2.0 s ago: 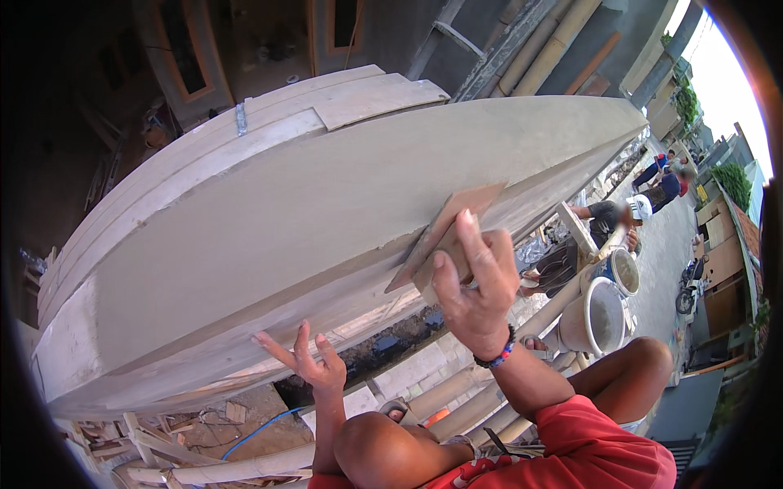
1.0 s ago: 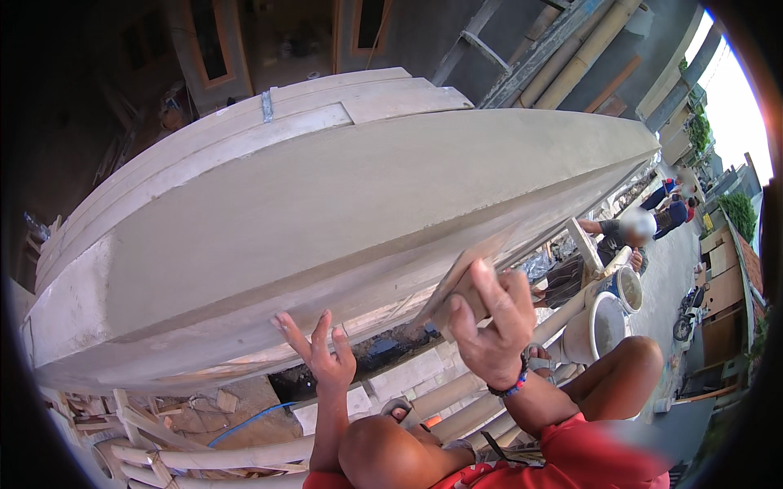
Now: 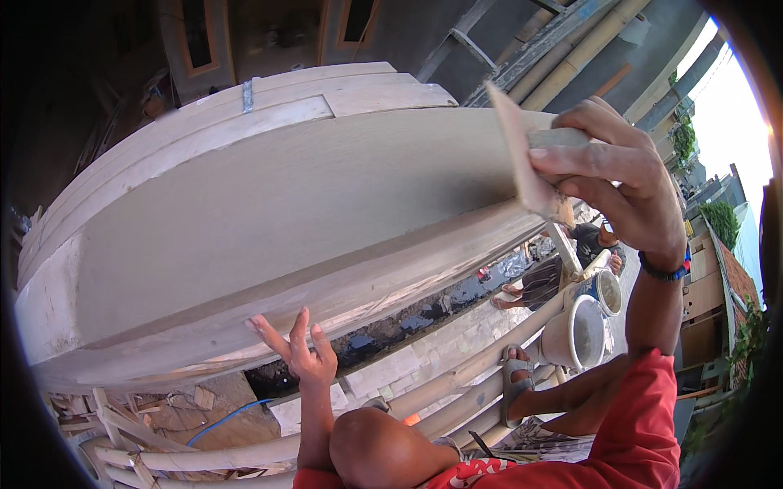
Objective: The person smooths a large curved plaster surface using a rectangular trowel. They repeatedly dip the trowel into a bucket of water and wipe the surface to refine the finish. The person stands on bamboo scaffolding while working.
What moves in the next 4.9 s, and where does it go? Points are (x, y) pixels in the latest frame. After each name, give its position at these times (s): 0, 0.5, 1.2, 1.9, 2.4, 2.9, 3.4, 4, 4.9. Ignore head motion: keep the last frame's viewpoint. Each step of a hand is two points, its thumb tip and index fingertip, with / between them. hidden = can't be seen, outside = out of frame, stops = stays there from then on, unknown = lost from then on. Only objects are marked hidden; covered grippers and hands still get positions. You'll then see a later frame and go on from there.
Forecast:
rectangular plastering trowel with wooden handle: (529, 153) (517, 163) (511, 221) (456, 268) (464, 254) (393, 254) (422, 283) (518, 208) (513, 220)
right hand: (561, 195)/(536, 158) (539, 163)/(517, 158) (507, 236)/(542, 191) (456, 278)/(478, 238) (450, 277)/(477, 228) (392, 293)/(400, 248) (434, 293)/(446, 254) (511, 231)/(538, 194) (512, 236)/(531, 205)

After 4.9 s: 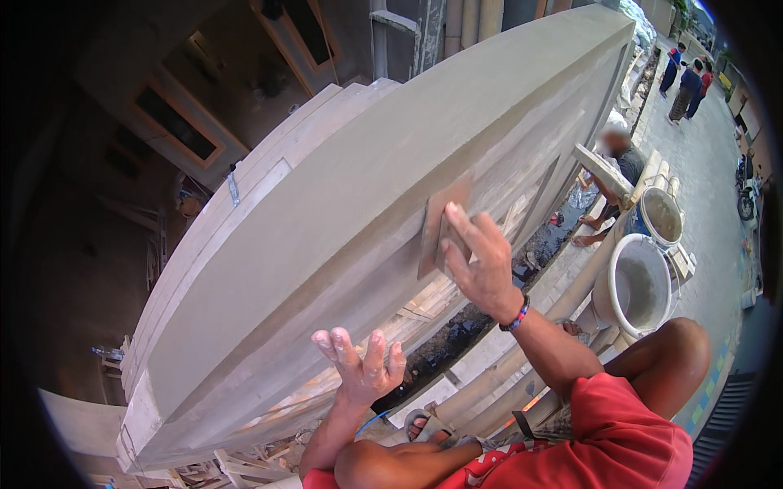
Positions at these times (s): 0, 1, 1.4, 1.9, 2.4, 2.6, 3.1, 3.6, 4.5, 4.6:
rectangular plastering trowel with wooden handle: (444, 226) (540, 147) (531, 168) (530, 169) (537, 149) (590, 89) (581, 110) (630, 71) (597, 57) (588, 81)
right hand: (457, 240)/(455, 200) (537, 155)/(549, 120) (537, 169)/(544, 138) (541, 158)/(543, 133) (547, 140)/(549, 118) (596, 89)/(601, 73) (590, 103)/(595, 89) (635, 62)/(631, 49) (602, 58)/(601, 45) (596, 77)/(595, 62)

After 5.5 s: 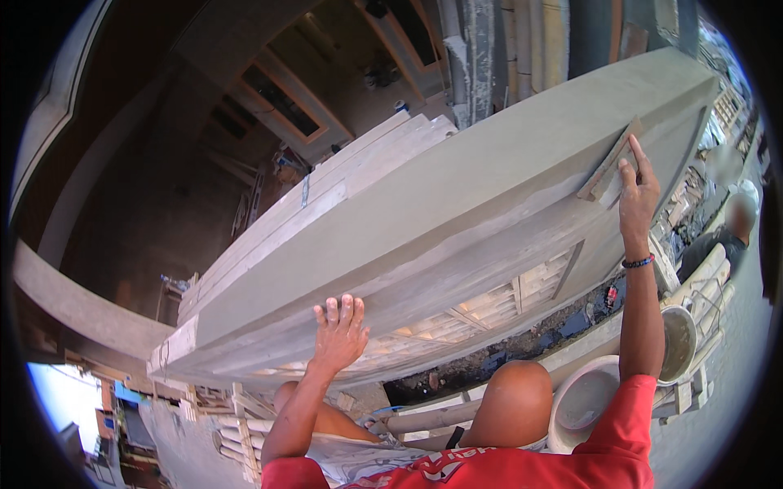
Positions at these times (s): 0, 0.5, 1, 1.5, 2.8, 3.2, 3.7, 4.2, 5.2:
rectangular plastering trowel with wooden handle: (612, 164) (632, 251) (626, 220) (456, 265) (292, 365) (244, 386) (221, 346) (221, 344) (300, 413)
left hand: (364, 330)/(357, 300) (396, 349)/(392, 319) (265, 368)/(232, 360) (231, 339)/(221, 343) (275, 401)/(271, 362) (244, 395)/(239, 384) (221, 343)/(213, 343) (225, 343)/(213, 342) (273, 401)/(285, 389)
right hand: (622, 169)/(627, 143) (644, 250)/(642, 234) (609, 221)/(609, 204) (425, 255)/(440, 210) (297, 344)/(302, 343) (313, 364)/(318, 364) (351, 357)/(353, 352) (353, 354)/(354, 349) (313, 382)/(315, 386)

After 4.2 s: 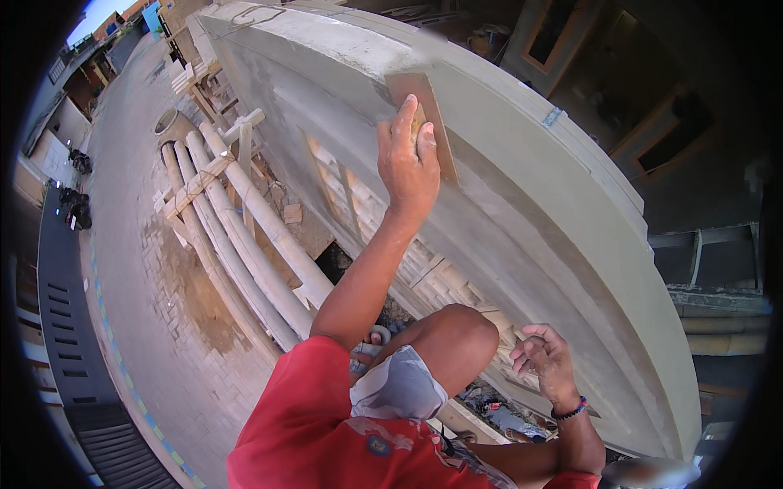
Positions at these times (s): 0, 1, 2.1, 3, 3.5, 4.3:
rectangular plastering trowel with wooden handle: (422, 126) (503, 391) (695, 414) (673, 351) (678, 368) (689, 386)
left hand: (430, 135)/(413, 107) (520, 367)/(546, 371) (528, 363)/(550, 352) (498, 354)/(520, 340) (500, 362)/(523, 348) (517, 383)/(536, 367)
right hand: (529, 342)/(525, 332) (534, 365)/(506, 351) (683, 437)/(707, 414) (679, 363)/(690, 337) (679, 384)/(693, 356) (687, 396)/(700, 378)

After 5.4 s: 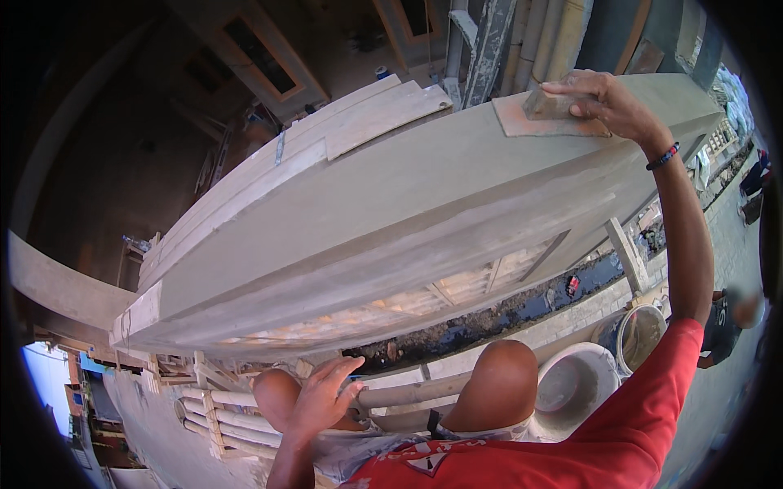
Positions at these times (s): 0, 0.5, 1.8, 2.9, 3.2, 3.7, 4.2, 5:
rectangular plastering trowel with wooden handle: (549, 111) (521, 115) (509, 55) (205, 245) (190, 270) (202, 256) (219, 239) (240, 256)
left hand: (360, 385)/(359, 361) (366, 392)/(366, 367) (145, 316)/(136, 319) (160, 300)/(154, 315) (158, 302)/(152, 317) stops
right hand: (564, 113)/(537, 92) (549, 118)/(515, 94) (538, 52)/(528, 6) (197, 239)/(213, 240) (189, 259)/(198, 265) (199, 257)/(202, 257) (216, 235)/(224, 239) (240, 250)/(244, 255)

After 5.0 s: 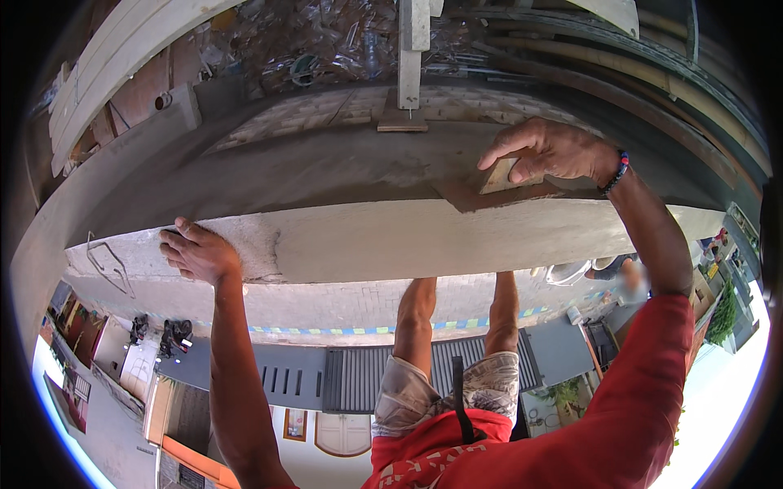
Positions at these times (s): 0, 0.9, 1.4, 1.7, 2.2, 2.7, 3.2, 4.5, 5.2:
rectangular plastering trowel with wooden handle: (502, 186) (512, 186) (559, 133) (494, 182) (554, 145) (491, 145) (473, 135) (584, 166) (610, 163)
right hand: (511, 184)/(483, 162) (534, 184)/(501, 156) (548, 121)/(529, 96) (487, 171)/(466, 151) (550, 141)/(534, 121) (475, 147)/(466, 130) (458, 130)/(448, 116) (578, 161)/(566, 147) (603, 157)/(593, 138)

